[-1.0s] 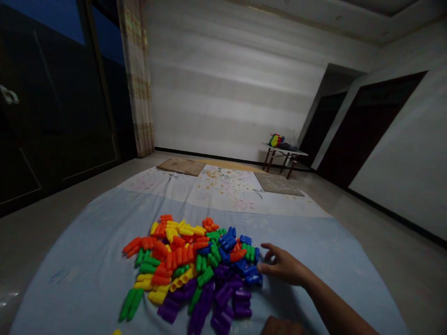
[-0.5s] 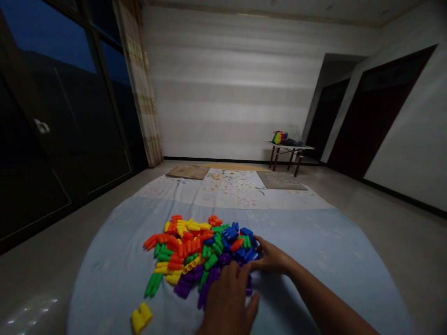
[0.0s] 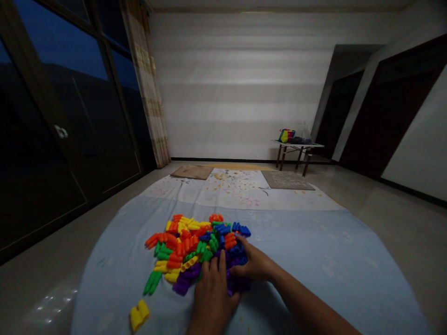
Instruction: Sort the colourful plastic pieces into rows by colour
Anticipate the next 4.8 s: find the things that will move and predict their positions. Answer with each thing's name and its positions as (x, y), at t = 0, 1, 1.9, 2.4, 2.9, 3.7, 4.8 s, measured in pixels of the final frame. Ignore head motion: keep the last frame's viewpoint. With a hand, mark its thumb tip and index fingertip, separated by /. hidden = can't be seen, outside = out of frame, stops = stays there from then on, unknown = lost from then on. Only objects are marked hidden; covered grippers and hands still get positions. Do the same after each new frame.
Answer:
pile of colourful plastic pieces: (199, 251) (190, 247) (190, 245) (193, 247) (185, 254) (188, 243) (189, 249)
left hand: (231, 294)/(222, 253) (160, 236)/(161, 238) (157, 245)/(155, 242) (167, 230)/(169, 228) unknown
right hand: (233, 275)/(236, 236) (218, 260)/(220, 242) (214, 228)/(217, 213) (220, 254)/(225, 227) (190, 228)/(193, 212) (198, 270)/(194, 248) (222, 319)/(213, 273)

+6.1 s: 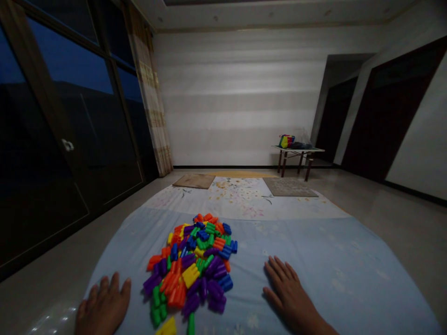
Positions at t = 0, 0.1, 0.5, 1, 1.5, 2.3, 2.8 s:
left hand: (127, 285)/(116, 276) (126, 284)/(115, 276) (129, 276)/(117, 272) (208, 239)/(209, 230) (193, 248)/(192, 245) (146, 265)/(147, 260) (152, 259)/(155, 256)
right hand: (266, 291)/(264, 265) (266, 291)/(264, 266) (267, 288)/(265, 267) (268, 288)/(265, 268) (268, 290)/(264, 270) (267, 291)/(264, 272) (270, 287)/(262, 275)

